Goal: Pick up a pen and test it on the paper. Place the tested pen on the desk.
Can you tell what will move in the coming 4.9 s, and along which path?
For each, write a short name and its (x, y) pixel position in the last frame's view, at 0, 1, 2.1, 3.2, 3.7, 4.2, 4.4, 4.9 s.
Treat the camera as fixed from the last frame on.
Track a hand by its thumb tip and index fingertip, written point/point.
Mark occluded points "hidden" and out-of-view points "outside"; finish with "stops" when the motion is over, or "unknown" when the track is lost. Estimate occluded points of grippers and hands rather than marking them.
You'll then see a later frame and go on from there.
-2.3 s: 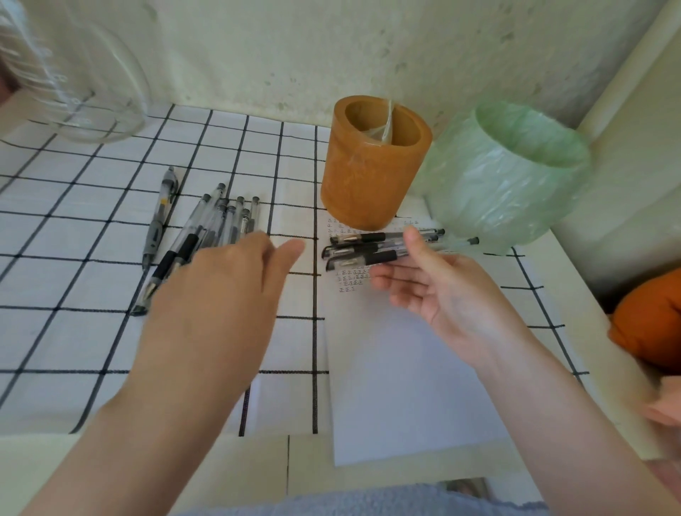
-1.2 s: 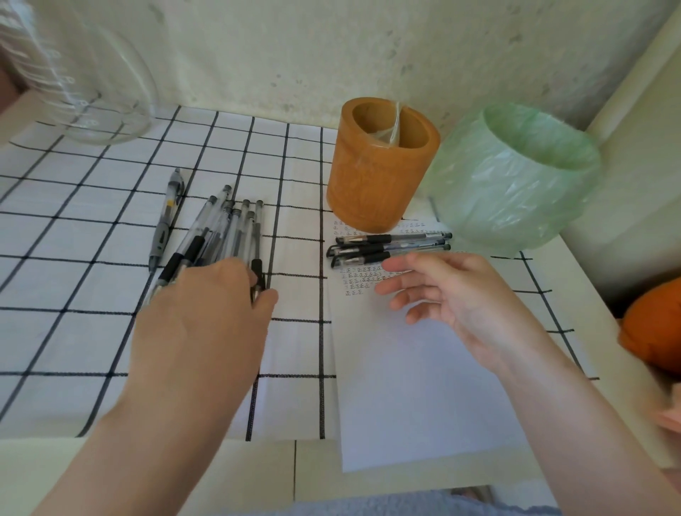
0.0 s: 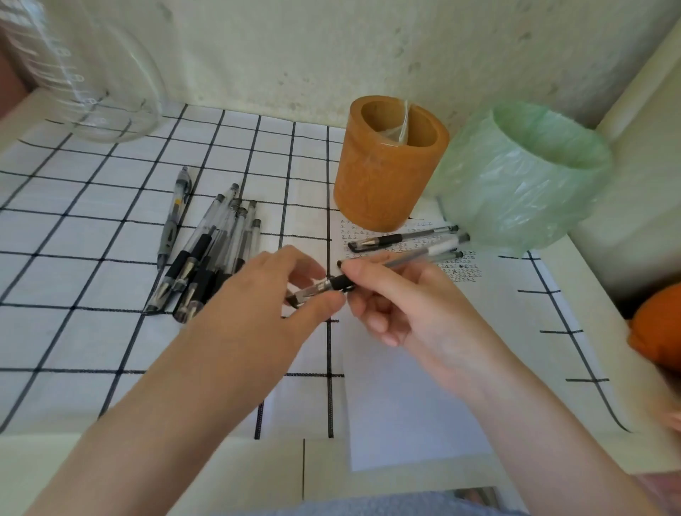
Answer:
black-grip clear gel pen: (378, 268) (470, 231) (448, 262) (449, 262) (450, 262) (462, 262) (461, 266) (427, 277)
left hand: (345, 283)/(337, 274) (366, 302)/(354, 284) (369, 343)/(383, 281) (366, 345)/(380, 283) (367, 344)/(380, 283) (353, 284)/(351, 231) (364, 294)/(357, 199) (371, 306)/(379, 256)
right hand: (343, 268)/(349, 286) (438, 220)/(448, 232) (395, 254)/(416, 285) (396, 257)/(417, 282) (398, 260)/(424, 280) (406, 232)/(419, 266) (401, 238)/(415, 275) (376, 255)/(374, 291)

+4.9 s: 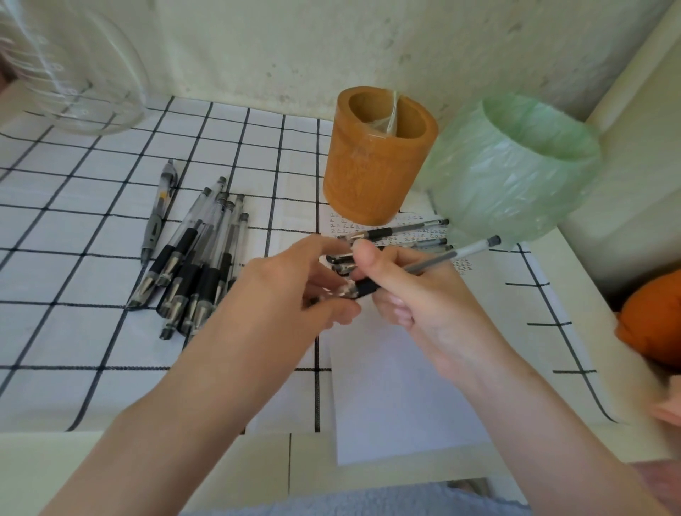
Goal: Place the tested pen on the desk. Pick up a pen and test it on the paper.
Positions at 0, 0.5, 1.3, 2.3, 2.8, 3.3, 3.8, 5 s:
black-grip clear gel pen: (413, 269) (397, 261) (409, 228) (395, 236) stops
black-grip clear gel pen: (236, 264) (236, 264) (233, 253) (371, 256) (388, 245) (460, 248) (456, 250) (442, 253)
left hand: (358, 299)/(366, 249) (361, 279)/(334, 313) (269, 277)/(241, 256) (356, 277)/(350, 276) (373, 265)/(368, 277) (321, 274)/(339, 282) (353, 321)/(372, 282) (345, 330)/(371, 280)
right hand: (361, 247)/(360, 284) (385, 247)/(357, 274) (404, 224)/(395, 234) (359, 243)/(344, 263) (394, 210)/(378, 241) (421, 234)/(427, 234) (385, 232)/(404, 270) (385, 251)/(411, 277)

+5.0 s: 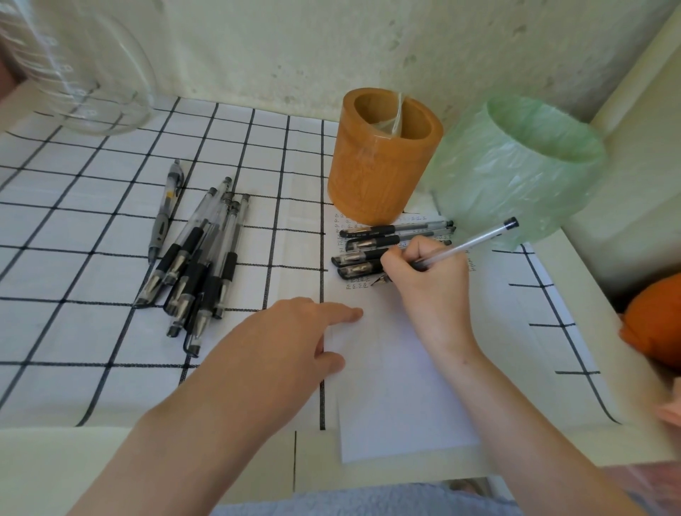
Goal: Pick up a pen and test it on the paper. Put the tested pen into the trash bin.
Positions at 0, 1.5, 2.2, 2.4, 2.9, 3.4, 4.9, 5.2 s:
black-grip clear gel pen: (377, 268) (377, 268) (377, 268) (377, 268) (377, 268) (377, 268) (387, 231) (392, 233)
black-grip clear gel pen: (447, 253) (475, 250) (441, 238) (434, 246) (462, 226) (672, 6) (548, 122) (548, 122)
left hand: (350, 330)/(375, 280) (384, 288)/(368, 208) (391, 272)/(377, 307) (389, 274)/(385, 299) (418, 258)/(406, 285) (401, 252)/(416, 233) (396, 339)/(407, 275) (371, 294)/(376, 259)
right hand: (389, 251)/(415, 277) (421, 232)/(452, 258) (429, 232)/(395, 249) (423, 239)/(394, 255) (431, 215)/(406, 235) (622, 32)/(599, 68) (375, 239)/(373, 225) (385, 246)/(378, 220)

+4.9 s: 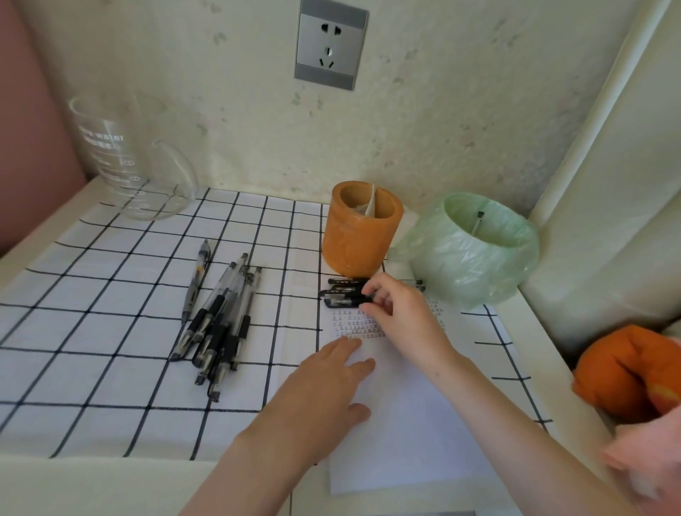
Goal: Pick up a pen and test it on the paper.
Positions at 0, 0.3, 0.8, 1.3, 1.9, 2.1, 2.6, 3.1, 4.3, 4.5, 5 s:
black-grip clear gel pen: (231, 340) (231, 340) (238, 307) (285, 314) (354, 324) (366, 321) (374, 319) (379, 316) (418, 316) stops
black-grip clear gel pen: (247, 317) (247, 317) (250, 302) (283, 324) (288, 336) stops
left hand: (376, 389)/(385, 335) (355, 350)/(361, 322) (277, 345)/(284, 315) (259, 344)/(275, 311) (355, 335)/(343, 308) (346, 322)/(345, 308) (350, 325)/(361, 340) (364, 325)/(367, 329) (357, 385)/(371, 336) stops
right hand: (362, 303)/(360, 293) (369, 310)/(364, 288) (357, 348)/(347, 354) (356, 350)/(347, 356) (353, 317)/(339, 335) (371, 302)/(355, 319) (378, 299)/(363, 316) (365, 307)/(368, 320) (376, 310)/(391, 334) stops

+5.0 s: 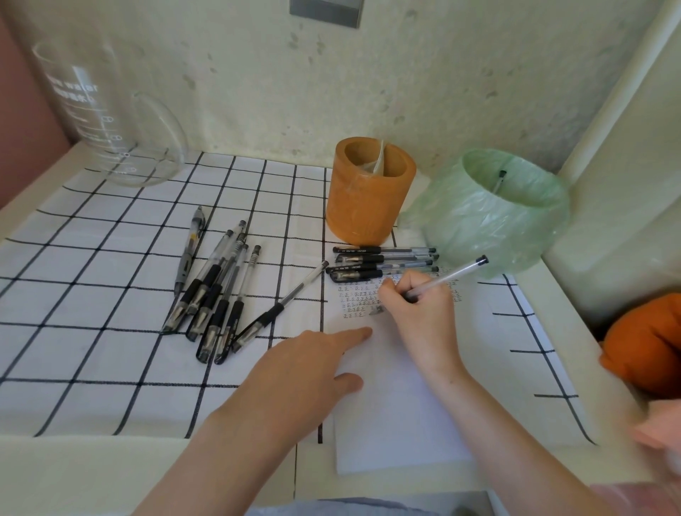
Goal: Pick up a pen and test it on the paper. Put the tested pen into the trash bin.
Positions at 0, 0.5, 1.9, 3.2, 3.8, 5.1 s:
black-grip clear gel pen: (431, 284) (433, 284) (416, 279) (501, 183) stops
black-grip clear gel pen: (279, 306) (279, 306) (279, 306) (279, 306) (292, 302) (405, 283)
left hand: (363, 358)/(379, 309) (354, 340)/(381, 303) (370, 306)/(355, 325) (330, 287)/(342, 281) (281, 303)/(281, 287) (368, 288)/(386, 317)
right hand: (385, 284)/(405, 307) (388, 286)/(410, 304) (400, 276)/(372, 291) (494, 156)/(516, 187) (394, 292)/(385, 308) (381, 269)/(366, 297)

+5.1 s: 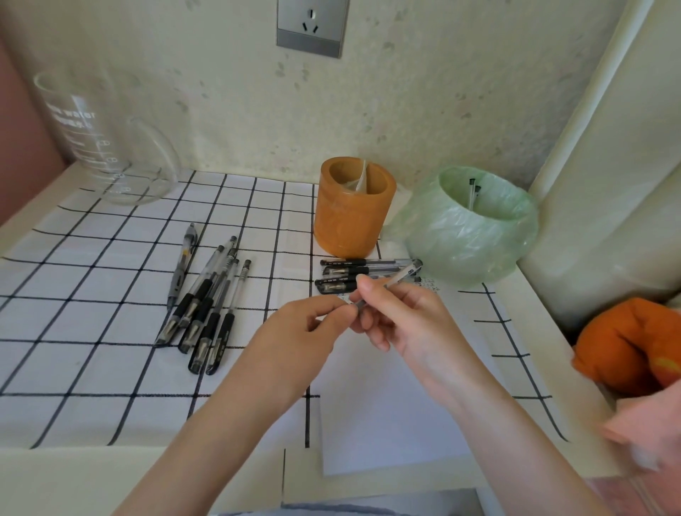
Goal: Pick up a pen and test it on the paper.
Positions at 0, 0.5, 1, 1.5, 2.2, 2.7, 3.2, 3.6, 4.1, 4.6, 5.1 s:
black-grip clear gel pen: (370, 294) (375, 300) (405, 297) (412, 296) (405, 298) stops
left hand: (350, 299)/(366, 325) (373, 318)/(356, 331) (358, 392)/(360, 321) (352, 393)/(358, 322) stops
right hand: (361, 281)/(348, 307) (371, 279)/(366, 302) (383, 282)/(361, 285) (371, 286)/(384, 314) (372, 291)/(390, 315) (371, 293)/(389, 317) (370, 295)/(387, 316) (371, 298)/(390, 315) (374, 291)/(382, 313) stops

